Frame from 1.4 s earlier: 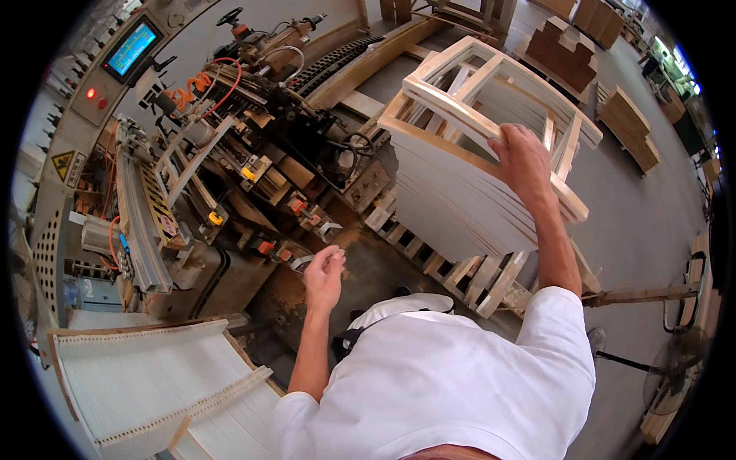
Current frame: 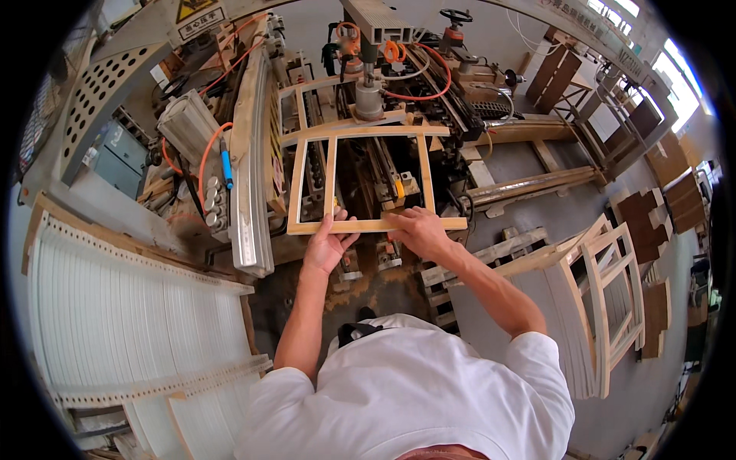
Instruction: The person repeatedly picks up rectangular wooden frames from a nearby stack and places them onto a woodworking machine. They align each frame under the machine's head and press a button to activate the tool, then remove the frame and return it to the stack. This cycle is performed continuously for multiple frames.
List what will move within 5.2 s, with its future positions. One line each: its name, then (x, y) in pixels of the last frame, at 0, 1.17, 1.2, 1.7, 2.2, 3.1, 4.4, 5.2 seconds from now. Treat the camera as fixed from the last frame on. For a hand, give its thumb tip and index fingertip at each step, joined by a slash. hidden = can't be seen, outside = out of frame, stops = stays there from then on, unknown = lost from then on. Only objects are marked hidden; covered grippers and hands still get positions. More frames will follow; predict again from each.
rectangular wooden frame: (330, 107) (330, 107) (330, 107) (330, 107) (330, 107) (353, 188) (343, 322) (245, 370)
rectangular wooden frame: (366, 179) (351, 165) (352, 164) (343, 134) (328, 105) (320, 109) stops
left hand: (326, 215)/(338, 208) (316, 207)/(325, 199) (317, 207)/(325, 199) (307, 173)/(319, 167) (332, 149)/(346, 150) (358, 221)/(369, 218) (342, 324)/(345, 323) (306, 414)/(299, 408)
right hand: (395, 236)/(390, 218) (381, 217)/(372, 200) (381, 216)/(373, 200) (366, 167)/(360, 157) (348, 126)/(345, 125) (342, 131)/(341, 131) (334, 128)/(325, 119) (338, 127)/(328, 120)

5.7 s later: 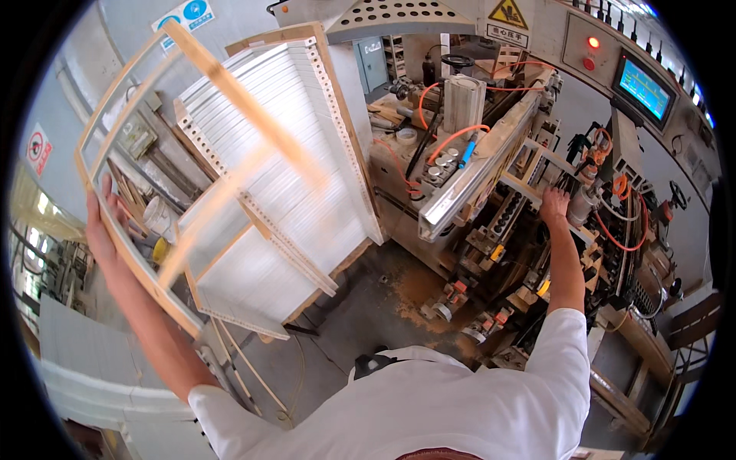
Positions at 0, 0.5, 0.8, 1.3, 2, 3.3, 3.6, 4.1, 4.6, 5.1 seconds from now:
rectangular wooden frame: (184, 178) (249, 94) (256, 97) hidden hidden hidden hidden hidden hidden hidden
rectangular wooden frame: hidden hidden hidden outside outside (529, 252) (530, 242) (533, 230) (554, 180) (554, 178)
left hand: (91, 194)/(105, 177) (168, 92)/(178, 93) (152, 111)/(160, 109) (431, 347)/(437, 342) (485, 447)/(508, 427) (481, 253)/(490, 251) (482, 244)/(492, 244) (488, 233)/(496, 235) (518, 233)/(523, 237) (520, 187)/(531, 198)
right hand: (547, 202)/(549, 191) (485, 251)/(492, 238) (483, 298)/(491, 290) outside outside (508, 307)/(518, 294) (510, 293)/(519, 282) (523, 278)/(529, 267) (553, 212)/(553, 208) (548, 211)/(549, 206)

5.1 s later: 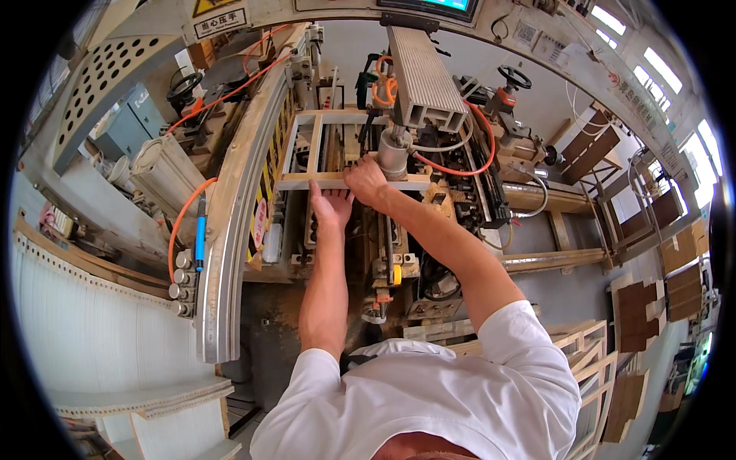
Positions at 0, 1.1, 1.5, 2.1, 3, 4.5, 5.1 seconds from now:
rectangular wooden frame: (345, 153) (337, 343) (324, 372) (306, 381) (244, 396) hidden hidden
rectangular wooden frame: (345, 145) (346, 151) (352, 159) (354, 151) (341, 144) (351, 159) (351, 159)
left hand: (312, 180)/(334, 177) (323, 392)/(333, 389) (297, 380)/(302, 380) (307, 384)/(310, 386) (289, 430)/(287, 425) unknown
right hand: (357, 184)/(356, 178) (359, 182)/(358, 180) (351, 182)/(350, 175) (349, 179)/(346, 170) (357, 174)/(354, 159) (376, 357)/(377, 350) (402, 397)/(404, 388)

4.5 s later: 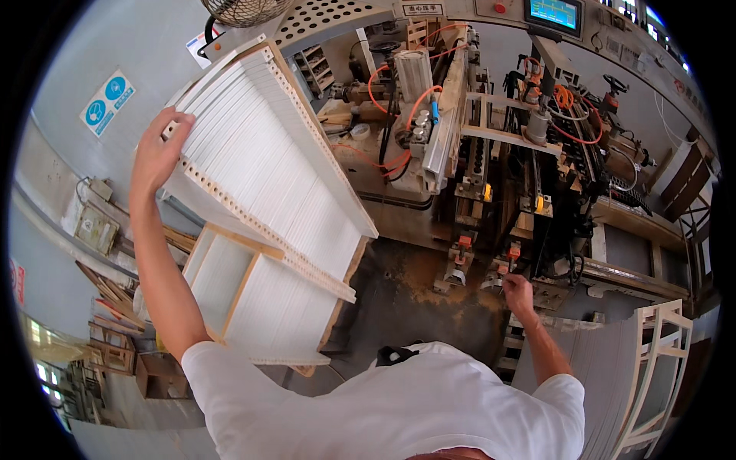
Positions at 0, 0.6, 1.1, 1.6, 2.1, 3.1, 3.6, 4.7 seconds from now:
rectangular wooden frame: (655, 374) (655, 374) (655, 374) (687, 336) (577, 233) (507, 155) (505, 116) (499, 116)
left hand: (183, 116)/(179, 114) (139, 123)/(133, 124) (519, 330)/(519, 325) (557, 342)/(559, 330) (523, 237)/(535, 240) (467, 168)/(475, 169) (491, 164)/(497, 169) (496, 156)/(503, 157)
right hand: (506, 283)/(507, 278) (517, 331)/(520, 324) (649, 378)/(661, 377) (658, 362)/(668, 355) (562, 287)/(570, 270) (518, 193)/(519, 181) (514, 141)/(513, 140) (509, 144)/(508, 142)

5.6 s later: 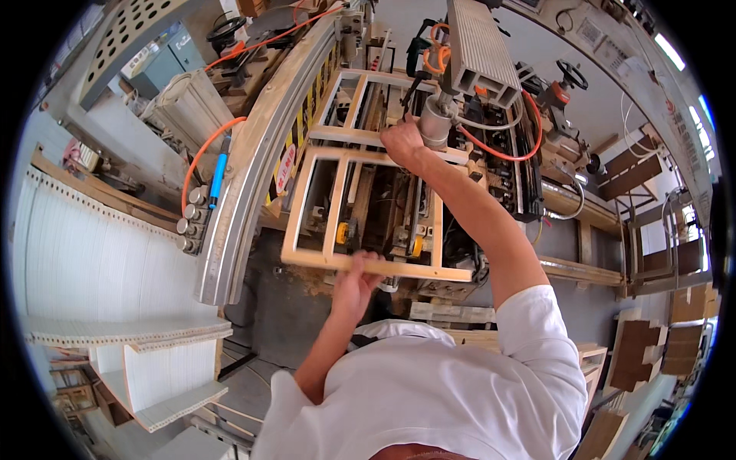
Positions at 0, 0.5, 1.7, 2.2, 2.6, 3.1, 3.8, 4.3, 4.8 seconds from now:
rectangular wooden frame: (368, 210) (338, 306) (297, 331) (254, 354) (162, 430) (118, 357) (113, 369) (122, 364) (131, 383)
left hand: (358, 258)/(366, 252) (314, 356)/(324, 350) (316, 338)/(318, 339) (292, 373)/(291, 366) outside (101, 391)/(105, 386) (131, 364)/(125, 358) (137, 362)/(125, 354) (161, 357)/(150, 349)
right hand: (395, 146)/(394, 146) (387, 146)/(388, 141) (397, 142)/(393, 133) (396, 133)/(396, 123) (380, 135)/(381, 120) (296, 313)/(294, 305) (327, 346)/(329, 340) (361, 348)/(362, 343) (457, 378)/(469, 368)

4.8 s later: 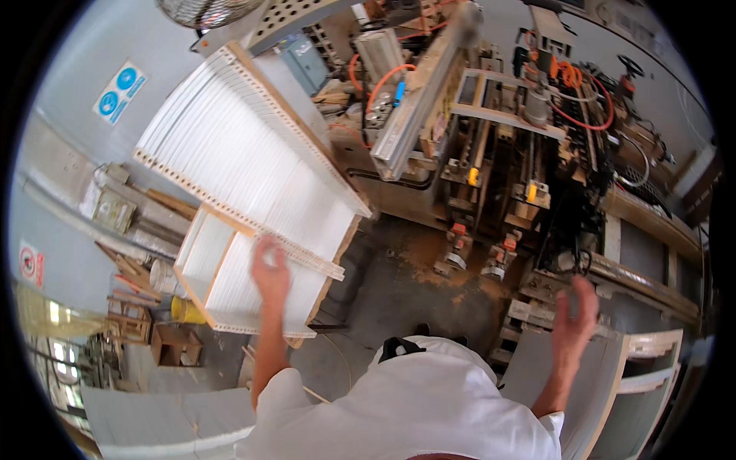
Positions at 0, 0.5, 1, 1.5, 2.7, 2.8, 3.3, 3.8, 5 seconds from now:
rectangular wooden frame: (508, 101) (508, 101) (508, 101) (508, 101) (508, 101) (508, 101) (508, 101) (500, 103) (479, 224)
rectangular wooden frame: (638, 397) (636, 404) (648, 334) (518, 180) (498, 132) (500, 123) (501, 89) (499, 89) (496, 98)
left hand: (282, 250)/(273, 239) (486, 306)/(493, 295) (539, 322)/(549, 310) (461, 193)/(474, 195) (454, 153)/(462, 154) (456, 147)/(466, 149) (482, 147)/(491, 150) (480, 118)/(497, 121) (463, 276)/(473, 276)
right hand: (565, 297)/(576, 281) (619, 387)/(628, 390) (611, 346)/(624, 340) (521, 247)/(526, 231) (512, 183)/(513, 169) (514, 174)/(514, 160) (514, 123)/(512, 121) (510, 123)/(511, 121) (509, 123)/(506, 119)

